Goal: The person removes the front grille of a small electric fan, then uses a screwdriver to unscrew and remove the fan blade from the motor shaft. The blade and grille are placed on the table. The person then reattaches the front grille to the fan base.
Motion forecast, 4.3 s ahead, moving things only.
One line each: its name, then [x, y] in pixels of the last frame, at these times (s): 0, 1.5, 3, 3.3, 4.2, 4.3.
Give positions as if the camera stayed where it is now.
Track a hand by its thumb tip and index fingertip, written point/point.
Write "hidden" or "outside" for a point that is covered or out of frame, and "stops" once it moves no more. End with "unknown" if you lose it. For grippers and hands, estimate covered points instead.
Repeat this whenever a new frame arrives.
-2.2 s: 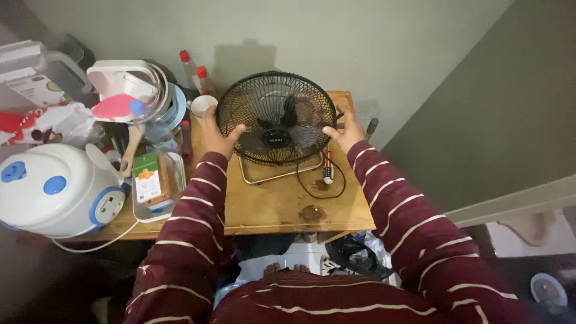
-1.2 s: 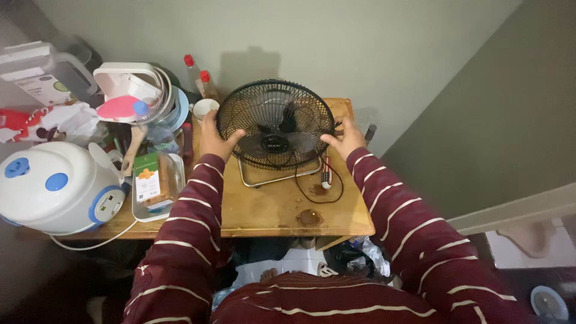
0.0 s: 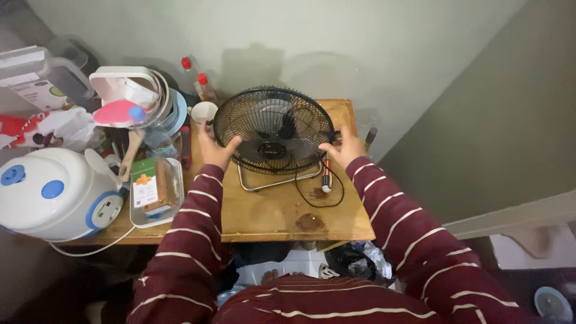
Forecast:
small black electric fan: [274, 137] [267, 106] [266, 116] stops
round black front fan grille: [272, 139] [263, 96] [264, 110] [265, 110] [267, 118] [267, 120]
left hand: [240, 139]/[204, 120] [238, 108]/[215, 108] [239, 124]/[214, 123] [240, 125]/[211, 124] [240, 133]/[211, 129] [240, 134]/[212, 130]
right hand: [318, 145]/[335, 130] [261, 174]/[274, 154] [282, 157]/[288, 158] [287, 148]/[292, 148] [281, 137]/[281, 129] [280, 138]/[281, 130]

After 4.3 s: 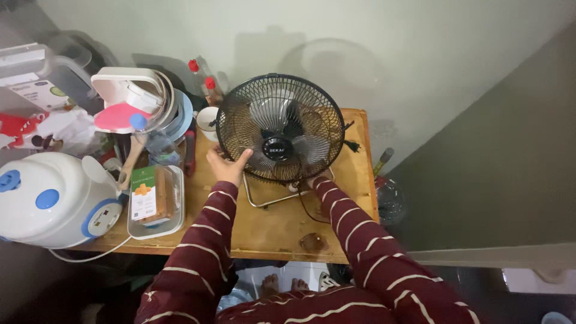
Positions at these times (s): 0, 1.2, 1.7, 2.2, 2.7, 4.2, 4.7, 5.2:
small black electric fan: [281, 136] [283, 145] [283, 151] [287, 154] [294, 134] [293, 133] [295, 136] [294, 151]
round black front fan grille: [279, 136] [279, 148] [280, 154] [282, 158] [289, 127] [287, 125] [287, 131] [287, 152]
screwdriver with stars-and-stripes handle: hidden [365, 179] [361, 183] [358, 195] [359, 197] [375, 147] [368, 141] [366, 170]
metal screwdriver shaft: hidden [374, 141] [366, 144] [361, 157] [348, 176] [357, 133] [352, 135] [353, 162]
left hand: [250, 151]/[221, 145] [250, 161]/[223, 144] [248, 168]/[226, 158] [267, 166]/[214, 148] [307, 120]/[287, 61] [298, 113]/[284, 58] [299, 127]/[286, 66] [304, 160]/[289, 99]
right hand: [293, 154]/[294, 145] [353, 166]/[355, 159] [345, 170]/[350, 168] [343, 177]/[346, 176] [350, 193]/[353, 194] [361, 145]/[354, 130] [357, 138]/[350, 136] [355, 170]/[352, 169]

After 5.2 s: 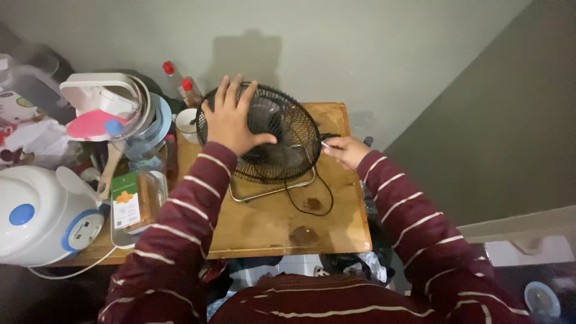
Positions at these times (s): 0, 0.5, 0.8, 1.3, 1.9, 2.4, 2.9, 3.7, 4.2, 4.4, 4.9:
small black electric fan: [265, 137] [270, 149] [269, 150] [266, 151] [265, 148] [265, 147] [264, 148] [259, 132] [254, 123] [253, 120] [250, 119]
round black front fan grille: [258, 138] [263, 153] [263, 155] [263, 155] [261, 155] [265, 155] [264, 156] [259, 124] [255, 113] stops
screwdriver with stars-and-stripes handle: [336, 150] [342, 197] [346, 187] [343, 176] [341, 169] [332, 214] [319, 218] [323, 235] stops
metal screwdriver shaft: [325, 145] [337, 159] [348, 150] [341, 159] [341, 156] [334, 182] [322, 187] hidden hidden hidden hidden
left hand: [275, 143]/[253, 84] [288, 162]/[262, 105] [274, 159]/[244, 111] [244, 156]/[210, 115] [205, 163]/[224, 157] [215, 173]/[235, 163] [225, 182]/[255, 175] [230, 172]/[254, 175] [229, 163]/[258, 165] [225, 160]/[252, 171] [240, 162]/[258, 166]
right hand: [327, 152]/[324, 152] [325, 164]/[327, 166] [330, 159]/[336, 154] [325, 167]/[333, 157] [325, 162]/[332, 158] [327, 182]/[332, 184] [321, 195]/[321, 183] [295, 179]/[312, 163] [286, 156]/[300, 144] stops

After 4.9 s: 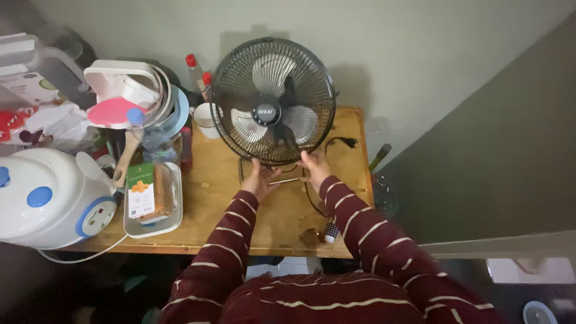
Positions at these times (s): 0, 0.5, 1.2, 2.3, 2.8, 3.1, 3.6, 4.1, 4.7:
small black electric fan: [274, 114] [283, 140] [283, 140] [283, 140] [291, 151] [269, 164] [262, 169] [266, 165] [259, 156]
round black front fan grille: [271, 105] [281, 139] [279, 140] [358, 160] [487, 117] [418, 128] [343, 129] [327, 141] [322, 149]
screwdriver with stars-and-stripes handle: [331, 229] [331, 229] [365, 212] [448, 230] [526, 215] [451, 191] [365, 181] [352, 205] [331, 261]
metal screwdriver shaft: hidden [358, 194] [358, 196] [478, 201] outside [483, 142] [383, 148] [352, 169] [339, 215]
left hand: [254, 157]/[270, 162] [253, 178]/[266, 177] [237, 171]/[260, 166] [266, 192]/[277, 179] [280, 122]/[275, 101] [242, 118]/[233, 108] [232, 118]/[223, 111] [239, 113]/[228, 106] [236, 96]/[217, 94]
right hand: [302, 151]/[315, 148] [302, 185]/[313, 178] [360, 205]/[363, 200] [435, 221]/[425, 220] [551, 172]/[559, 182] [447, 151]/[454, 151] [364, 153]/[367, 148] [338, 173]/[340, 179] [327, 224]/[325, 230]

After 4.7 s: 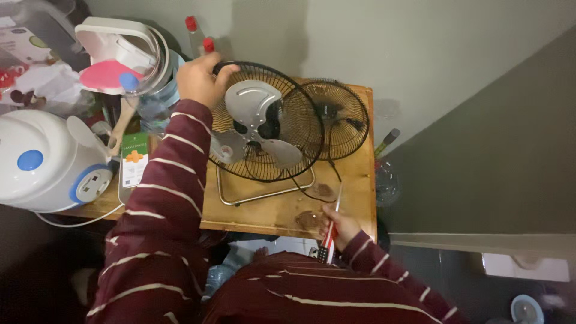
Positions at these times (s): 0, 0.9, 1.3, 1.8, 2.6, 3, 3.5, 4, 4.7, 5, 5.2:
small black electric fan: [261, 131] [260, 131] [254, 133] [251, 133] [256, 143] [270, 165] stops
screwdriver with stars-and-stripes handle: [329, 238] [307, 153] [301, 152] [299, 150] [355, 157] [341, 161] [333, 167] [397, 134] [372, 137] [353, 136] [342, 140]
metal screwdriver shaft: [338, 197] [273, 141] [268, 139] [265, 138] [316, 114] [305, 109] [260, 59] [327, 127] [325, 134] [316, 131] [307, 134]
left hand: [240, 67]/[220, 63] [242, 66]/[226, 62] [239, 91]/[224, 52] [229, 88]/[215, 56] [224, 105]/[205, 65] [222, 103]/[189, 68] [258, 58]/[265, 61] [316, 126]/[312, 124] [317, 135]/[308, 129] [316, 132]/[308, 129] [311, 131]/[302, 129]
right hand: [327, 206]/[324, 211] [315, 166]/[304, 143] [310, 164]/[298, 143] [309, 162]/[296, 141] [368, 168]/[351, 139] [357, 167]/[333, 142] [347, 170]/[328, 149] [410, 141]/[397, 122] [373, 146]/[362, 127] [357, 146]/[349, 127] [343, 151]/[337, 128]

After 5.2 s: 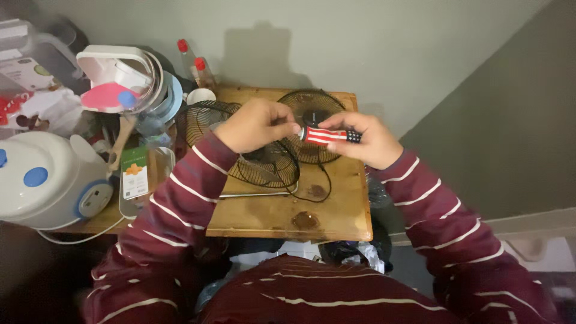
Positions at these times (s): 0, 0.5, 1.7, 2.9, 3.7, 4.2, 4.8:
small black electric fan: [252, 157] [252, 157] [223, 146] [228, 143] [227, 143] stops
screwdriver with stars-and-stripes handle: [328, 136] [313, 170] [281, 161] [269, 152] [266, 156] [265, 153] [256, 159]
metal screwdriver shaft: [295, 132] [271, 168] [248, 150] [245, 151] [239, 152] [240, 152] [234, 154]
left hand: [298, 129]/[290, 128] [236, 143]/[214, 87] [229, 130]/[212, 85] [231, 133]/[211, 89] [229, 136]/[207, 91] stops
right hand: [330, 146]/[323, 125] [323, 183]/[313, 163] [289, 171]/[280, 158] [272, 159]/[279, 127] [269, 170]/[277, 151] [269, 170]/[279, 141] [274, 180]/[261, 173]

